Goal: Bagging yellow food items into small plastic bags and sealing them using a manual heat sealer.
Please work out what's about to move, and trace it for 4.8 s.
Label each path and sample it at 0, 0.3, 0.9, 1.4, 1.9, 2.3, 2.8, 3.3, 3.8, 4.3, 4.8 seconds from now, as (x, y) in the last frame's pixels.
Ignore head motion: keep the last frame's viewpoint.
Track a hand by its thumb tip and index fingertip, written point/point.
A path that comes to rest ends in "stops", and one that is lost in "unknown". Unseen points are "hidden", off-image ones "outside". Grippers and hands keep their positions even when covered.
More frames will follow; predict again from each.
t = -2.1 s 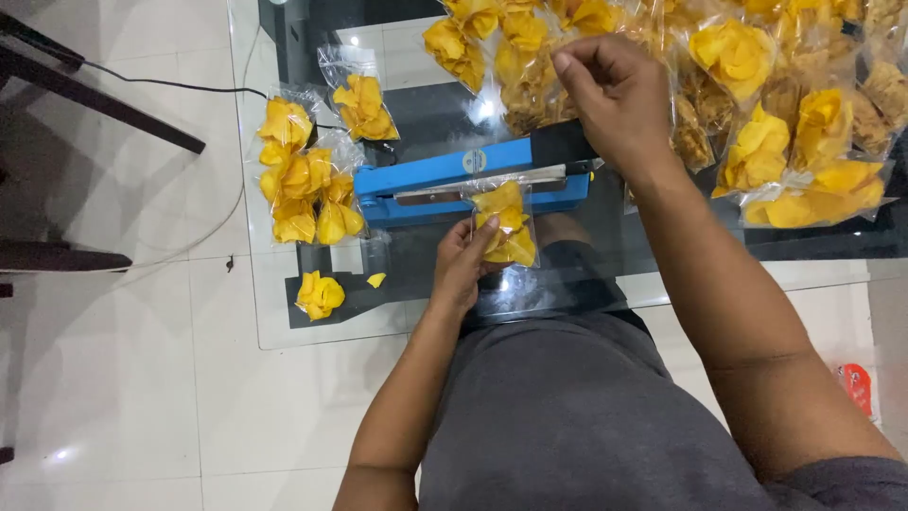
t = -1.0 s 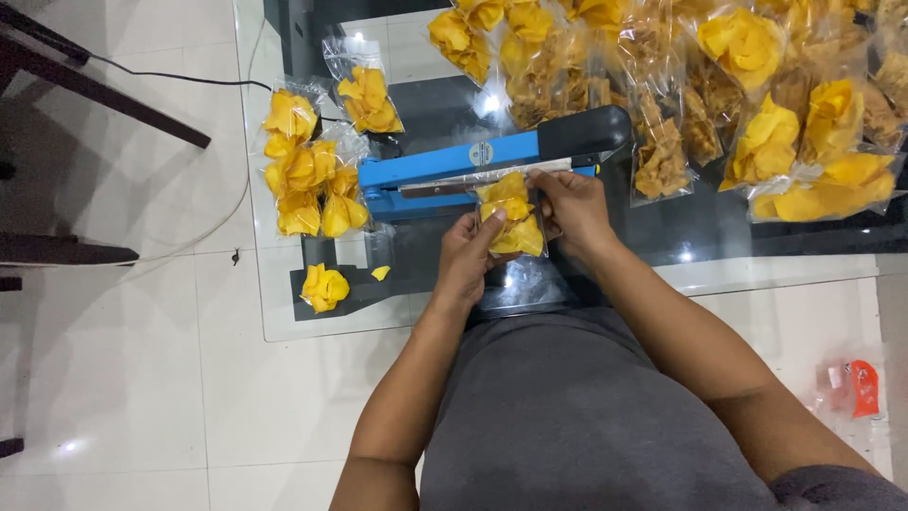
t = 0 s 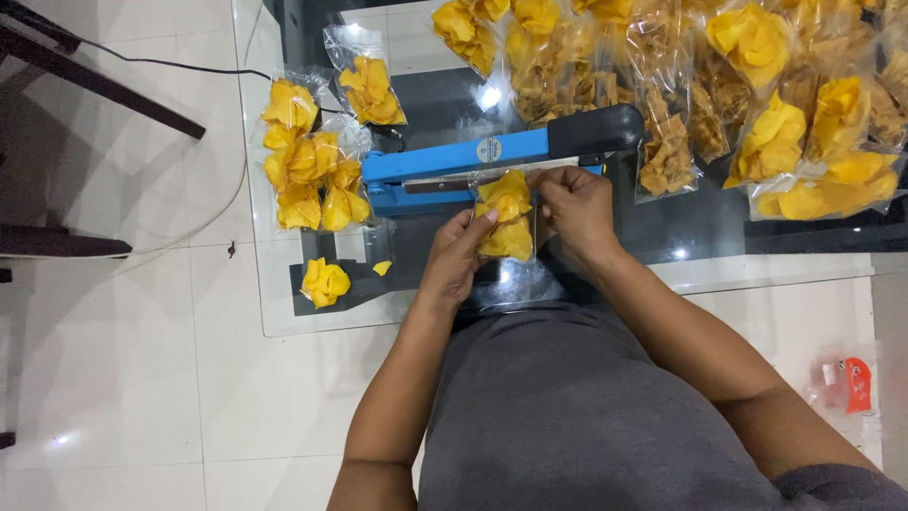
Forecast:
small clear bag of yellow chips: (505, 216) (519, 233) (539, 273) (556, 288) (554, 279) (562, 282) (549, 275) (530, 278) (546, 269) (528, 268) (549, 267)
left hand: (498, 209)/(498, 211) (511, 233)/(504, 227) (512, 229)/(510, 226) (533, 249)/(515, 205) (530, 228)/(528, 224) (553, 249)/(545, 237) (529, 233)/(528, 224) (527, 238)/(513, 232) (531, 238)/(527, 225) (513, 220)/(511, 223) (519, 216)/(524, 218)
right hand: (542, 184)/(538, 187) (554, 200)/(549, 204) (562, 229)/(565, 202) (549, 240)/(551, 230) (572, 221)/(571, 214) (561, 229)/(566, 218) (566, 218)/(560, 222) (544, 235)/(545, 223) (549, 217)/(548, 209) (535, 229)/(535, 223) (549, 209)/(555, 206)

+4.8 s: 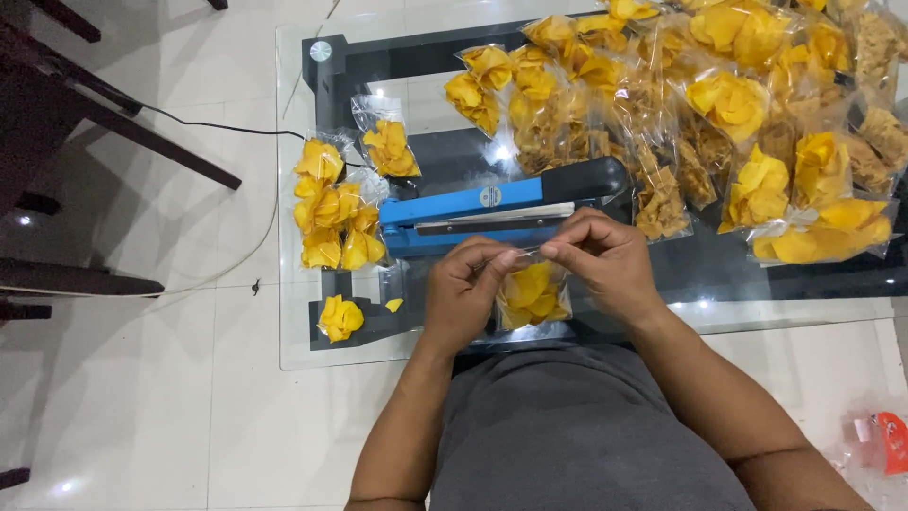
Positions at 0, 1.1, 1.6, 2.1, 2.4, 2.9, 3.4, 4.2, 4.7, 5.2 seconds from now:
small clear bag of yellow chips: (532, 291) (529, 273) (411, 179) (386, 148) stops
small clear bag of yellow chips: (728, 105) (728, 105) (728, 105) (728, 105) (728, 101) (723, 88) (753, 78) (559, 168) (550, 168) (544, 190)
left hand: (514, 254)/(520, 256) (537, 275)/(513, 264) (409, 179)/(398, 188) (373, 128)/(351, 124) (378, 115)/(333, 99) (522, 215)/(507, 149) (672, 255)/(675, 236) (548, 148)/(541, 115) (529, 155)/(519, 127) (500, 152)/(504, 147)
right hand: (543, 249)/(549, 246) (542, 243)/(541, 221) (540, 236)/(534, 210) (715, 150)/(689, 173) (712, 129)/(768, 76) (729, 114)/(738, 89) (797, 74)/(814, 53) (572, 151)/(559, 125) (587, 137)/(567, 124) (571, 140)/(571, 130)

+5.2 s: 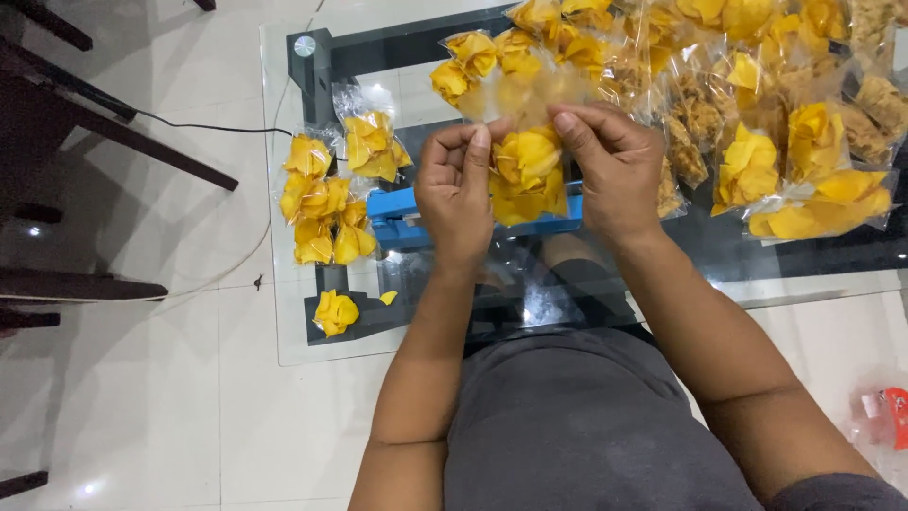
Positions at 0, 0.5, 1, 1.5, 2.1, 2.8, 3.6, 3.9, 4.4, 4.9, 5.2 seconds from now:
small clear bag of yellow chips: (528, 170) (524, 187) (520, 211) (521, 223) (517, 222) (531, 226) (521, 287) (524, 282) (528, 258) (511, 249) (506, 248)
left hand: (481, 134)/(485, 128) (485, 144)/(477, 131) (512, 161)/(508, 159) (493, 168)/(514, 168) (497, 172)/(501, 163) (508, 195)/(506, 169) (517, 245)/(517, 254) (506, 229)/(518, 245) (506, 225)/(514, 233) (519, 254)/(507, 249) (513, 254)/(502, 248)
right hand: (554, 118)/(554, 108) (551, 125)/(554, 118) (520, 165)/(533, 145) (547, 158)/(540, 160) (535, 169)/(536, 165) (538, 169)/(544, 163) (540, 246)/(538, 244) (546, 235)/(545, 234) (548, 208)/(564, 206) (536, 198)/(550, 198) (542, 195)/(549, 193)

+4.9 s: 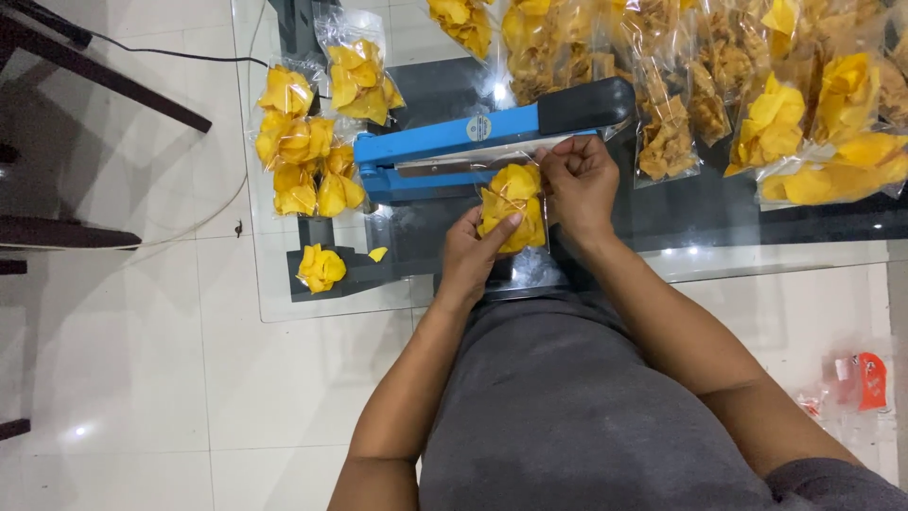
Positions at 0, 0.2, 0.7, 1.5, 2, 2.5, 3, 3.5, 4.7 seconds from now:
left hand: (520, 212)/(506, 205) (514, 211)/(501, 205) (505, 211)/(497, 198) (506, 211)/(497, 198) (505, 209)/(496, 198) (504, 208)/(495, 197) (504, 207)/(495, 196) (494, 197)/(491, 193) (499, 195)/(498, 191)
right hand: (540, 150)/(556, 151) (548, 147)/(556, 144) (753, 80)/(719, 93) (532, 46)/(550, 45) (536, 65)/(557, 72) (533, 77)/(554, 78) (537, 94)/(547, 99) (538, 100)/(539, 101) (534, 29)/(539, 33)

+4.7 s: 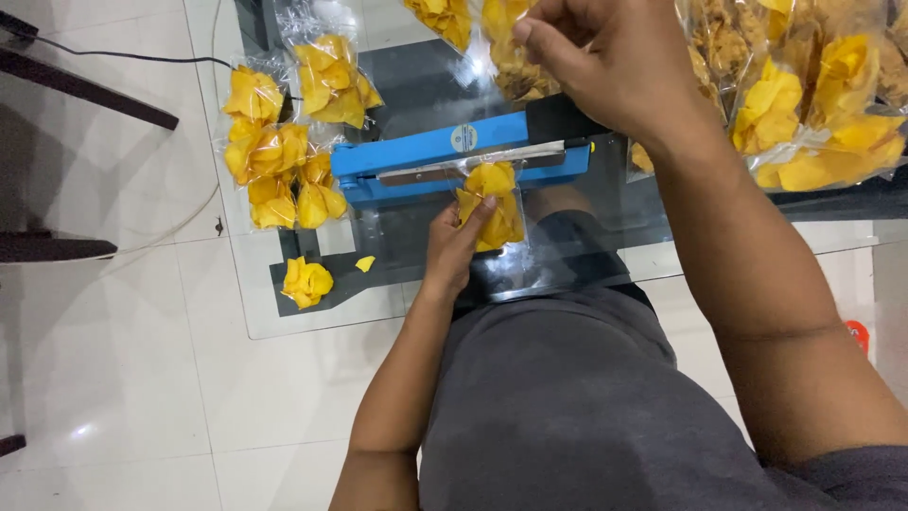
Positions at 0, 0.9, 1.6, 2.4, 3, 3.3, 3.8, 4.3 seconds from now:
small clear bag of yellow chips: (490, 204) (490, 205) (490, 203) (491, 211) (493, 256) (493, 273) (481, 268) (479, 263)
left hand: (490, 202)/(488, 194) (491, 200)/(488, 193) (490, 195)/(493, 193) (486, 202)/(490, 197) (497, 262)/(497, 249) (511, 292)/(498, 274) (490, 293)/(484, 262) (488, 288)/(482, 255)
right hand: (521, 32)/(527, 36) (531, 93)/(533, 88) (535, 90)/(536, 88) (650, 14)/(602, 47) (600, 102)/(595, 82) (555, 98)/(544, 80) (531, 115)/(515, 107) (568, 76)/(560, 80)

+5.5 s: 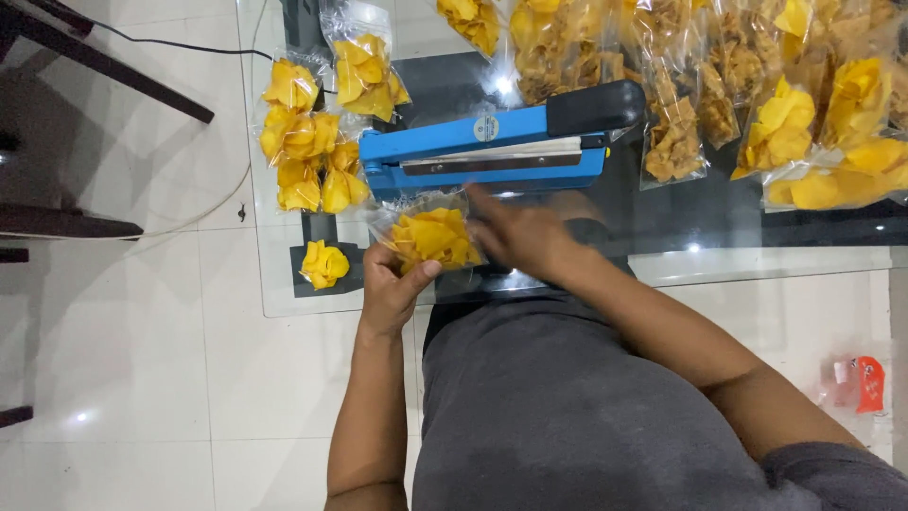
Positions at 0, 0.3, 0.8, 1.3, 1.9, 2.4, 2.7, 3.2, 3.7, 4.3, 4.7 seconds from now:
small clear bag of yellow chips: (431, 237) (422, 237) (427, 252) (405, 233) (500, 233) (525, 247) (523, 246) (508, 248) (514, 253) (581, 234) (537, 250)
left hand: (442, 259)/(436, 233) (427, 262)/(422, 237) (436, 279)/(430, 253) (417, 260)/(410, 217) (515, 260)/(503, 227) (521, 236)/(512, 209) (511, 219)/(506, 210) (483, 216)/(484, 216) (500, 219)/(491, 196) (433, 214)/(433, 223) (507, 241)/(497, 213)
right hand: (475, 235)/(478, 197) (497, 209)/(529, 152) (440, 270)/(431, 194) (532, 218)/(522, 209) (537, 233)/(536, 187) (541, 223)/(537, 211) (571, 206)/(556, 182) (559, 206)/(559, 204) (525, 222)/(525, 208) (601, 198)/(600, 193) (557, 214)/(557, 207)

